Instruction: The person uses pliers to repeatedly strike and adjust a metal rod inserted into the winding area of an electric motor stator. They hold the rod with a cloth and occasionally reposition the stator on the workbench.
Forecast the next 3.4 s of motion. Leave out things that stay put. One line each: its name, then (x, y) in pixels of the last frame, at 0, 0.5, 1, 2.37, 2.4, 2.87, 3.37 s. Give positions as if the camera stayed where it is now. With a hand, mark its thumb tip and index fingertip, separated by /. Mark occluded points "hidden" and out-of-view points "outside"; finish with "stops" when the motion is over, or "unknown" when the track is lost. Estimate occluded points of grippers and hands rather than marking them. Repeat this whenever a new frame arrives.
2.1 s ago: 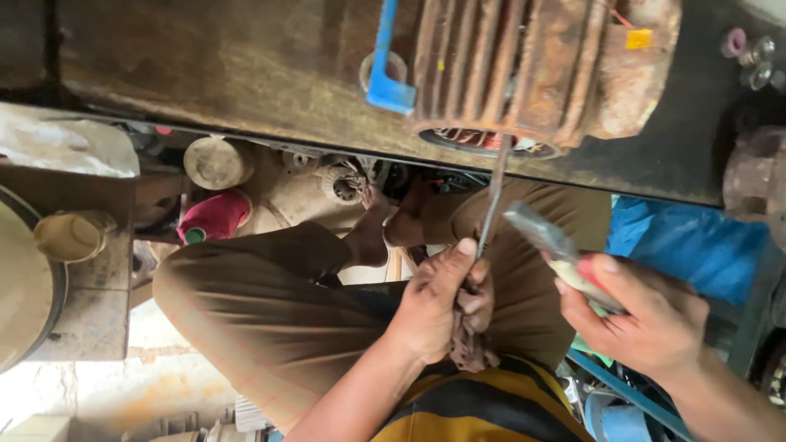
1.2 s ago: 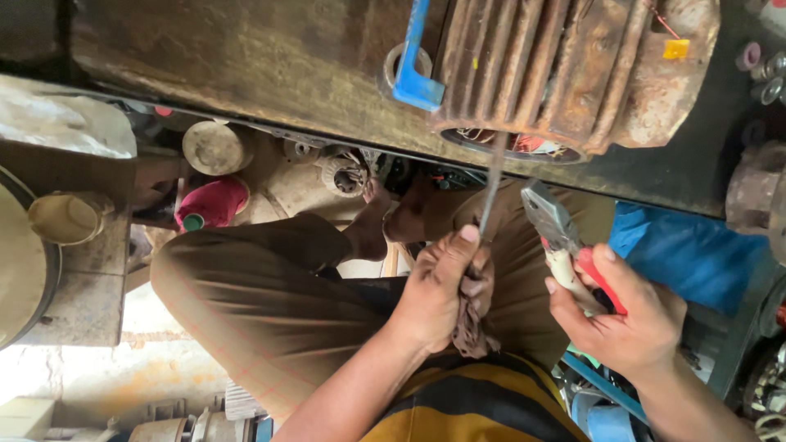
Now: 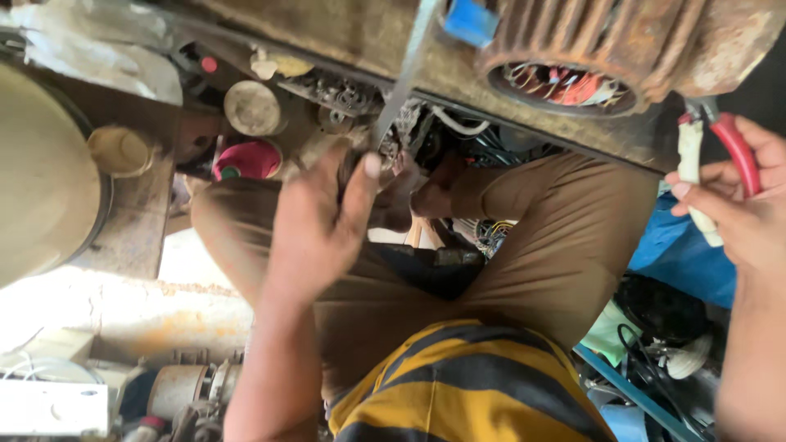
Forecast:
rusty finned motor stator with blue handle: (596, 43) (596, 43) (596, 43) (596, 43) (596, 43) outside (680, 40)
flat metal rod: (409, 68) (553, 123) (569, 119) hidden hidden outside outside
brown cloth rag: (350, 172) (513, 265) (539, 278) hidden hidden (260, 13) (260, 13)
pliers with red and white handles: (707, 135) (746, 242) hidden (728, 112) (732, 107) outside outside
left hand: (371, 180)/(358, 204) (524, 167)/(514, 209) (540, 167)/(538, 214) outside outside outside outside
right hand: (679, 188)/(730, 134) (724, 308)/(720, 281) (729, 241)/(716, 217) (686, 151)/(744, 96) (692, 146)/(755, 90) outside (707, 144)/(711, 108)

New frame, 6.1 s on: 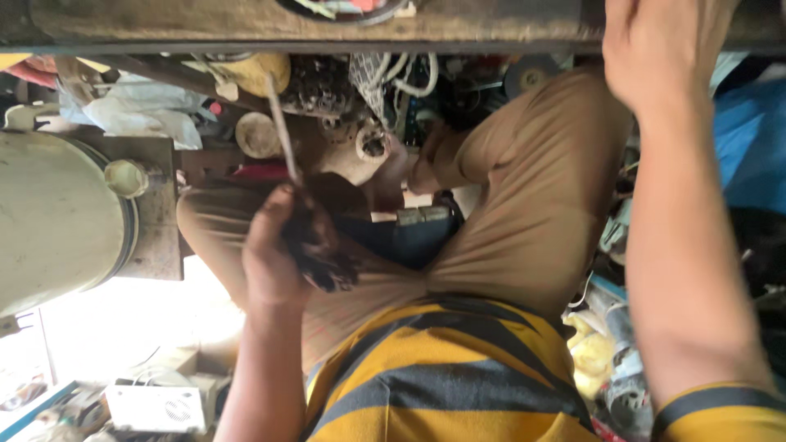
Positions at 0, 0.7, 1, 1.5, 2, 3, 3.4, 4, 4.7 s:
flat metal rod: (282, 133) (337, 46) (336, 37) (339, 32) (338, 38) (347, 17) (352, 9) (357, 19) (365, 28)
brown cloth rag: (322, 252) (356, 183) (370, 182) (376, 187) (378, 186) (377, 162) (383, 159) (389, 160) (398, 164)
pliers with red and white handles: hidden (464, 113) (469, 108) (495, 81) (558, 46) (473, 84) (529, 48) (581, 54) (592, 114)
left hand: (278, 193)/(302, 201) (331, 121)/(351, 116) (338, 98)/(352, 114) (332, 94)/(338, 106) (319, 97)/(336, 122) (322, 68)/(337, 94) (327, 61)/(336, 80) (325, 60)/(339, 86) (330, 63)/(340, 86)
right hand: (628, 6)/(642, 0) (445, 187)/(469, 159) (449, 182)/(476, 155) (469, 155)/(504, 129) (435, 120)/(462, 96) (457, 145)/(489, 131) (476, 120)/(521, 105) (490, 110)/(541, 102) (527, 117)/(586, 115)

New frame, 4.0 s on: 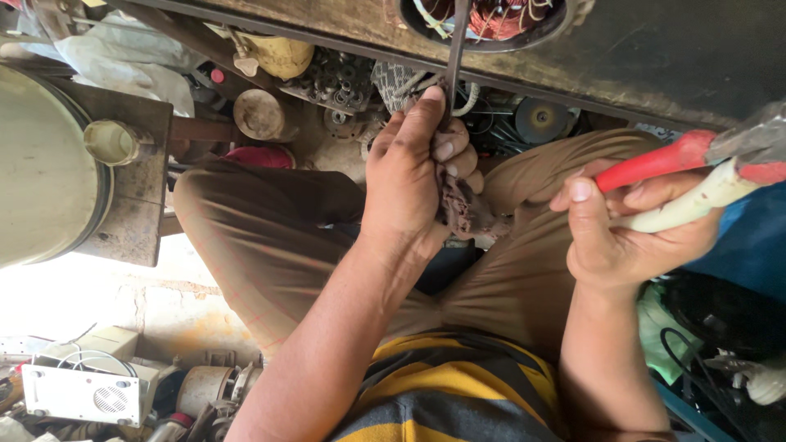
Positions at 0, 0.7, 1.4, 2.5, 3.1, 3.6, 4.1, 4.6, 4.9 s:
flat metal rod: (456, 49) (460, 61) (454, 62) (446, 64) (459, 74) (466, 75) (457, 72) (466, 71) (460, 79)
brown cloth rag: (459, 203) (470, 210) (463, 222) (449, 188) (458, 202) (477, 209) (464, 212) (487, 210) (475, 218)
pliers with red and white handles: (718, 160) (721, 223) (510, 107) (607, 149) (601, 149) (623, 153) (515, 103) (720, 204) (537, 110)
left hand: (429, 91)/(435, 120) (436, 96)/(439, 122) (428, 110)/(434, 136) (420, 79)/(426, 109) (445, 88)/(473, 112) (450, 94)/(469, 109) (442, 102)/(459, 121) (446, 93)/(454, 116) (445, 104)/(452, 134)
right hand: (588, 181)/(644, 187) (643, 205)/(704, 217) (497, 159)/(511, 130) (508, 176)/(549, 159) (543, 207)/(586, 215) (516, 182)/(557, 167) (524, 182)/(567, 168) (659, 212)/(694, 209) (551, 167)/(598, 174)

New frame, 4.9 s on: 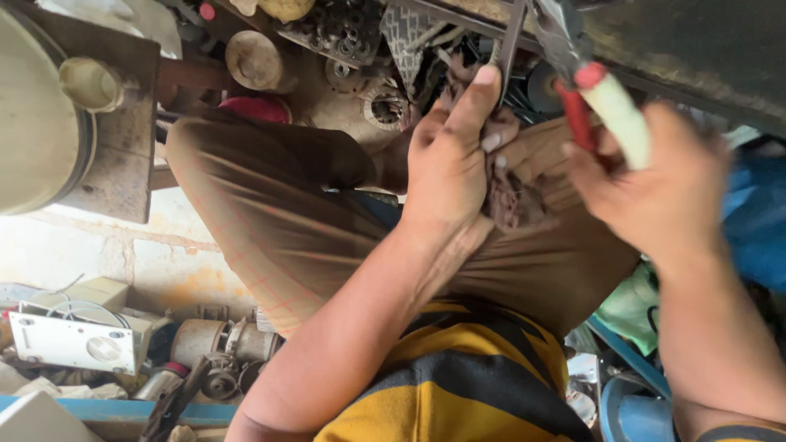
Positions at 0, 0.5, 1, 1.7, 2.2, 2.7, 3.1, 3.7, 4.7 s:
flat metal rod: (512, 39) (515, 38) (516, 27) (522, 38) (503, 41) (501, 40) (491, 45) hidden hidden
brown cloth rag: (510, 196) (506, 222) (494, 226) (496, 231) (477, 218) (493, 214) (469, 216) (465, 209) (449, 191)
pliers with red and white handles: (583, 80) (775, 219) (667, 139) (643, 145) (617, 172) (558, 81) (591, 110) (567, 137) (563, 97)
left hand: (492, 69)/(494, 103) (477, 89)/(471, 122) (471, 94)/(467, 130) (480, 110)/(488, 139) (480, 98)/(490, 128) (481, 91)/(493, 115) (464, 97)/(476, 125) (458, 84)/(467, 116) (454, 75)/(459, 105)
right hand: (591, 145)/(639, 156) (596, 157)/(628, 164) (563, 154)/(608, 160) (565, 198)/(605, 195) (546, 214)/(581, 212) (523, 148)/(568, 107) (518, 167)/(554, 136) (506, 194)/(550, 198) (495, 146)/(533, 157)

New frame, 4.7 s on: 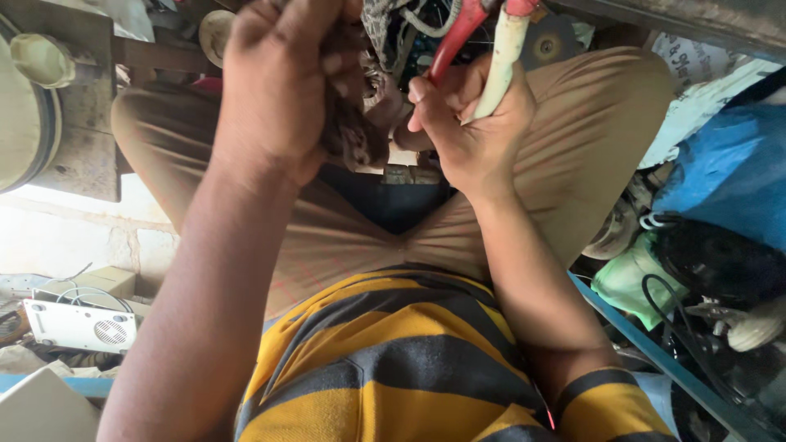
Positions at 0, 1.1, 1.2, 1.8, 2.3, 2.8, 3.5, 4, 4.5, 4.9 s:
brown cloth rag: (350, 133) (348, 147) (351, 150) (403, 124) (417, 144) (400, 171) (412, 146) (445, 146) (424, 172) (401, 181)
pliers with red and white handles: (491, 25) (429, 21) (390, 14) (625, 79) (596, 30) (587, 22) (650, 66) (627, 30) (519, 30) (612, 19)
left hand: outside/(343, 27) outside/(335, 24) outside/(331, 25) outside outside/(406, 13) (380, 12)/(400, 66) outside/(414, 29) outside/(437, 34) (412, 30)/(429, 80) (392, 27)/(404, 90)
right hand: (425, 90)/(467, 100) (386, 74)/(421, 72) (374, 89)/(403, 75) (542, 194)/(665, 100) (547, 106)/outside (488, 86)/outside (595, 170)/(703, 79) (598, 106)/(635, 55) (532, 97)/(572, 3) (584, 131)/(632, 67)

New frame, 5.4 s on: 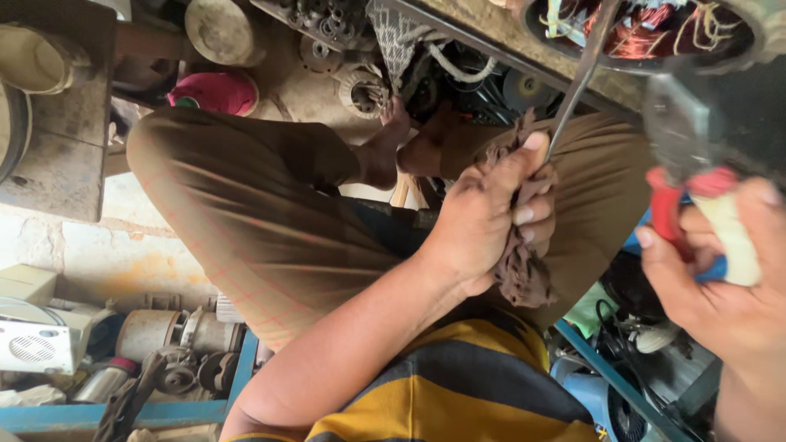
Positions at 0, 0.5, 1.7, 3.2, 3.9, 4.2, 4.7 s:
rusty finned motor stator with blue handle: (645, 31) (645, 31) (645, 31) (645, 31) outside outside outside
flat metal rod: (583, 74) (599, 72) (581, 105) outside outside outside outside
brown cloth rag: (523, 268) (548, 248) (533, 270) (478, 59) (579, 55) (563, 137) (544, 85)
pliers with red and white handles: (690, 182) (751, 178) (641, 139) hidden hidden (774, 92) (774, 92)
left hand: (531, 142)/(539, 184) (562, 114)/(570, 152) (545, 155)/(544, 200) outside/(475, 9) (582, 21)/outside (560, 54)/(551, 96) outside/(522, 13)
right hand: (646, 233)/(696, 195) (696, 262)/(731, 218) (651, 213)/(651, 184) unknown

